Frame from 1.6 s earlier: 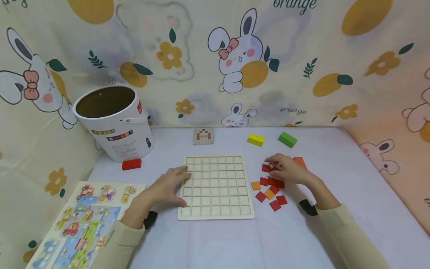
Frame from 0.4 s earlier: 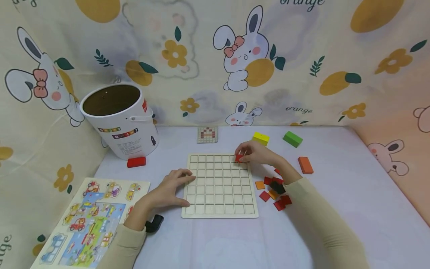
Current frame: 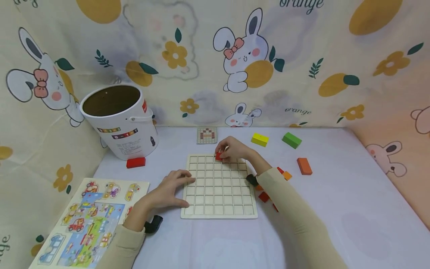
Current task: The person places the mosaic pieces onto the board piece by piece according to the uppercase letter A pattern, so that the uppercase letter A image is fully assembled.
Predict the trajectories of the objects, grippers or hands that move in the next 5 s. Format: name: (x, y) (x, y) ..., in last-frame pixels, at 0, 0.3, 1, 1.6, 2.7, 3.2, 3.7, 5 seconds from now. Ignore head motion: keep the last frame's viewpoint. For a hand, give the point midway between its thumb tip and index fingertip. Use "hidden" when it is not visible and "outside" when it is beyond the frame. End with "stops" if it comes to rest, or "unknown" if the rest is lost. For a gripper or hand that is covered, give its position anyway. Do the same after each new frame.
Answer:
red square mosaic tile: (280, 170) (280, 170) (280, 170) (278, 171) (212, 165) stops
right hand: (222, 155) (221, 157) (248, 154) (280, 170) (216, 163) (213, 164) (222, 160) (271, 177)

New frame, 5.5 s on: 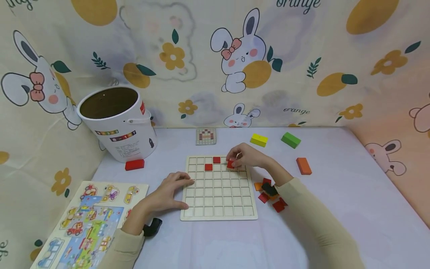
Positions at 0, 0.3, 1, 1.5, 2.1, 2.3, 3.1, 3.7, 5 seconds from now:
red square mosaic tile: (283, 185) (283, 185) (283, 185) (283, 185) (284, 185) (284, 186) (241, 171) (202, 173) (200, 175)
right hand: (234, 163) (228, 164) (229, 166) (241, 161) (285, 184) (284, 185) (242, 170) (204, 170) (258, 173)

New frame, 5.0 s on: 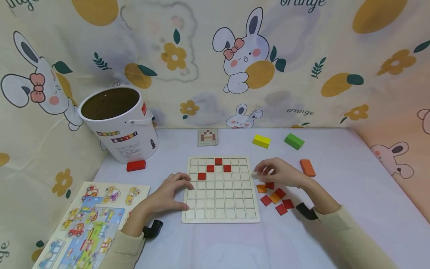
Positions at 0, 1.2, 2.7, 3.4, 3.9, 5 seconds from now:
red square mosaic tile: (288, 204) (289, 204) (201, 184) stops
right hand: (260, 175) (290, 203) (207, 182) (245, 175) (285, 193) (285, 197)

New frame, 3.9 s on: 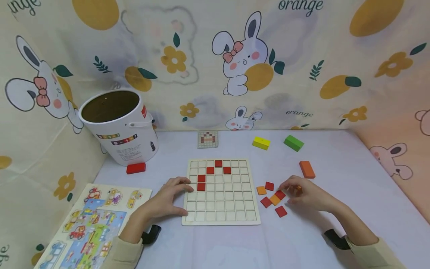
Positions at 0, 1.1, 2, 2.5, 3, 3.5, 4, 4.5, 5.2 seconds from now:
red square mosaic tile: (280, 195) (286, 197) (206, 189) (201, 195) stops
red square mosaic tile: (269, 186) (269, 186) (269, 186) (269, 186) (269, 186) (269, 186) (269, 186) (270, 186) (242, 178)
right hand: (285, 194) (285, 198) (210, 188) (204, 194) (209, 199) (210, 214) (239, 194) (272, 187) (246, 176)

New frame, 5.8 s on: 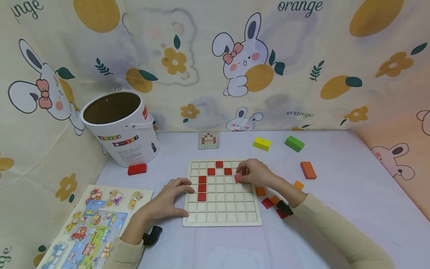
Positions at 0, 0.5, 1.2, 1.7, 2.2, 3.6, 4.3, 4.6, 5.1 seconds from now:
red square mosaic tile: (282, 213) (282, 213) (282, 213) (283, 214) (285, 215) (238, 187) stops
right hand: (241, 176) (245, 191) (267, 189) (287, 214) (286, 213) (243, 185) (264, 198) (270, 205) (269, 203)

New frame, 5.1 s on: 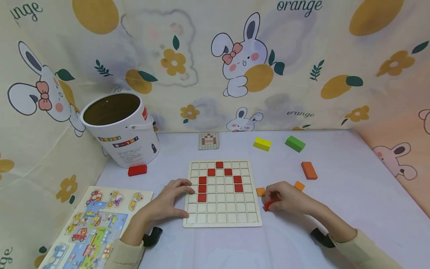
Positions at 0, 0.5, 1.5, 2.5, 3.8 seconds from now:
red square mosaic tile: (268, 205) (239, 194) stops
orange square mosaic tile: (299, 186) (299, 186) (299, 186) (301, 188) (212, 185)
right hand: (269, 204) (243, 192) (250, 191) (301, 187) (215, 185)

